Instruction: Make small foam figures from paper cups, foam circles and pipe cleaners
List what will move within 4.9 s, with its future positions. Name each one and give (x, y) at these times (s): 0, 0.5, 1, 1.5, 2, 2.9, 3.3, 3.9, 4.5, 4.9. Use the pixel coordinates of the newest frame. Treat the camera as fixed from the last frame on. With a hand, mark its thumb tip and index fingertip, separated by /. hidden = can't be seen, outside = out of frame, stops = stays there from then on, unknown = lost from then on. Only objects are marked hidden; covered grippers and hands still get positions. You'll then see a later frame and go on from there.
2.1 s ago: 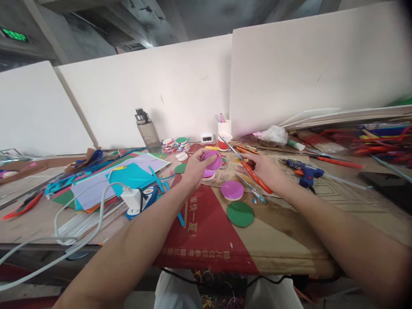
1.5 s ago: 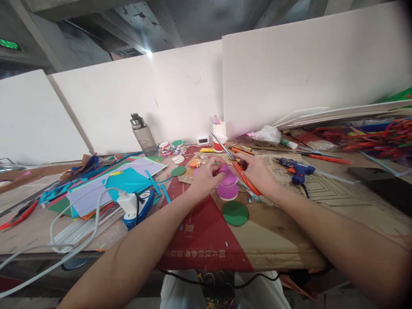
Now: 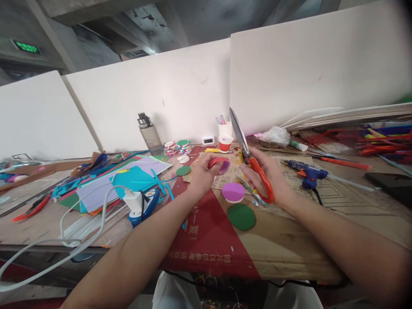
large scissors with red and yellow handles: (250, 160) (241, 170) (237, 177) stops
purple foam disc with red trim: (220, 164) (204, 155) (200, 152) stops
left hand: (224, 163)/(222, 162) (205, 153)/(205, 149) (200, 151)/(196, 148) (203, 151)/(198, 148) (200, 151)/(201, 144) (203, 151)/(206, 144) stops
right hand: (237, 169)/(235, 158) (231, 176)/(234, 179) (229, 185)/(238, 189) (227, 185)/(234, 189) (226, 186)/(234, 190) (226, 186)/(229, 189) (225, 187)/(228, 189) (226, 186)/(232, 190) stops

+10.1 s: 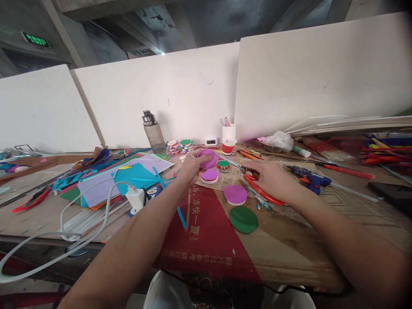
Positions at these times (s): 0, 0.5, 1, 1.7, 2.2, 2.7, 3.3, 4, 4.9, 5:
large scissors with red and yellow handles: (247, 171) (248, 171) (247, 172) (246, 172) (245, 173) (247, 174) (247, 175) (261, 175) (258, 188) (258, 188)
purple foam disc with red trim: (208, 159) (208, 159) (210, 161) (210, 161) (207, 161) (207, 161) (208, 163) (217, 168) (236, 179) (236, 179)
left hand: (215, 157)/(212, 154) (215, 157)/(214, 154) (216, 157)/(215, 156) (216, 156)/(215, 156) (213, 157)/(211, 156) (214, 159)/(212, 158) (214, 159)/(213, 159) (223, 164)/(219, 160) (239, 174)/(237, 175) (239, 174)/(238, 175)
right hand: (248, 174)/(236, 162) (252, 174)/(239, 162) (251, 173)/(241, 160) (252, 174)/(239, 163) (251, 175)/(238, 163) (250, 175)/(239, 164) (252, 176)/(243, 168) (259, 176)/(259, 174) (242, 173)/(241, 180) (241, 173)/(242, 181)

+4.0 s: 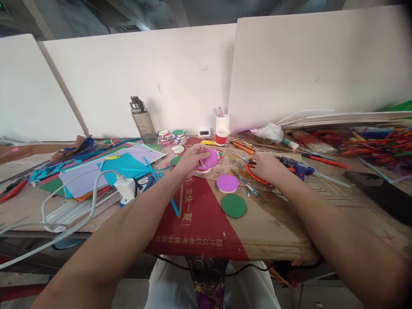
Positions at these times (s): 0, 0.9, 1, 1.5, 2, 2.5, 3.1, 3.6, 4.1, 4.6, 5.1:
large scissors with red and yellow handles: (251, 165) (249, 175) stops
purple foam disc with red trim: (209, 158) (228, 169) (228, 169) (227, 163) (234, 154) (239, 152) (238, 150) (233, 157) (229, 156) stops
purple foam disc with white rim: (227, 183) (227, 183) (227, 183) (227, 183) (227, 183) (230, 184) (221, 155) (225, 158) stops
left hand: (215, 154)/(211, 151) (231, 164)/(229, 164) (230, 164)/(229, 165) (230, 158)/(227, 161) (235, 161)/(229, 168) (240, 199)/(238, 180) (227, 166)/(227, 145) (229, 172)/(232, 147) stops
right hand: (249, 167)/(250, 165) (233, 163)/(233, 169) (232, 163)/(233, 170) (231, 157)/(229, 159) (229, 169)/(227, 146) (235, 164)/(234, 141) (234, 163)/(235, 139) (236, 167)/(227, 147) (232, 169)/(224, 146) stops

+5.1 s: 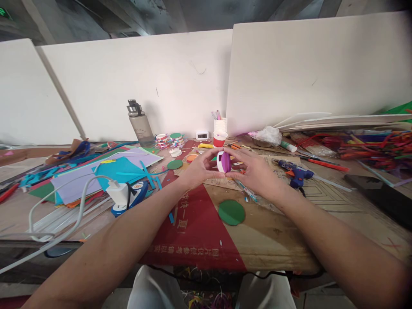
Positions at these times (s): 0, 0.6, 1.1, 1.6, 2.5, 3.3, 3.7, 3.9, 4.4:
purple foam disc with red trim: (226, 162) (216, 150) (220, 153) (226, 159) (213, 161) (214, 164) (212, 162) (213, 163) (221, 167)
purple foam disc with white rim: (221, 162) (215, 156) (219, 160) (219, 159) (213, 165) (213, 168) (212, 166) (212, 167) (219, 172)
green and orange foam disc: (231, 213) (231, 213) (231, 213) (231, 213) (232, 212) (234, 173) (225, 182) (222, 197) (221, 201)
left hand: (226, 177)/(227, 150) (208, 148)/(222, 148) (214, 155)/(224, 147) (227, 172)/(228, 148) (218, 159)/(216, 155) (221, 162)/(217, 158) (216, 161)/(215, 156) (215, 161)/(215, 156) (227, 168)/(226, 159)
right hand: (226, 173)/(220, 149) (234, 156)/(230, 141) (235, 155)/(228, 147) (229, 166)/(226, 150) (231, 213)/(220, 193) (238, 171)/(219, 165) (224, 191)/(217, 180) (221, 211)/(211, 193) (221, 181)/(220, 153)

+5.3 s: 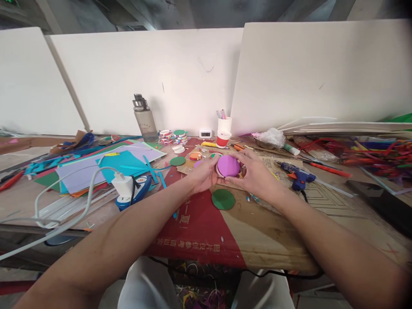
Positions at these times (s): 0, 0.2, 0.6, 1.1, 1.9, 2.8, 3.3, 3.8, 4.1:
purple foam disc with red trim: (229, 166) (228, 166) (226, 165) (227, 165) (226, 171) (224, 175) stops
purple foam disc with white rim: (225, 171) (224, 171) (223, 169) (223, 168) (208, 158) (202, 183) stops
red and white paper cup: (223, 139) (223, 139) (223, 139) (223, 139) (223, 139) (223, 139) (221, 139) (220, 139) (213, 146)
left hand: (221, 152)/(234, 160) (220, 151)/(234, 159) (218, 151)/(230, 154) (218, 153)/(229, 155) (202, 143)/(211, 153) (209, 163)/(205, 173) (207, 154)/(205, 164) (203, 152)/(203, 162) (196, 147)/(199, 157)
right hand: (226, 178)/(225, 156) (224, 178)/(224, 156) (226, 175)/(222, 153) (225, 176)/(223, 153) (221, 179)/(222, 165) (226, 173)/(228, 164) (220, 145)/(230, 136) (214, 138)/(220, 133) (210, 153)/(213, 137)

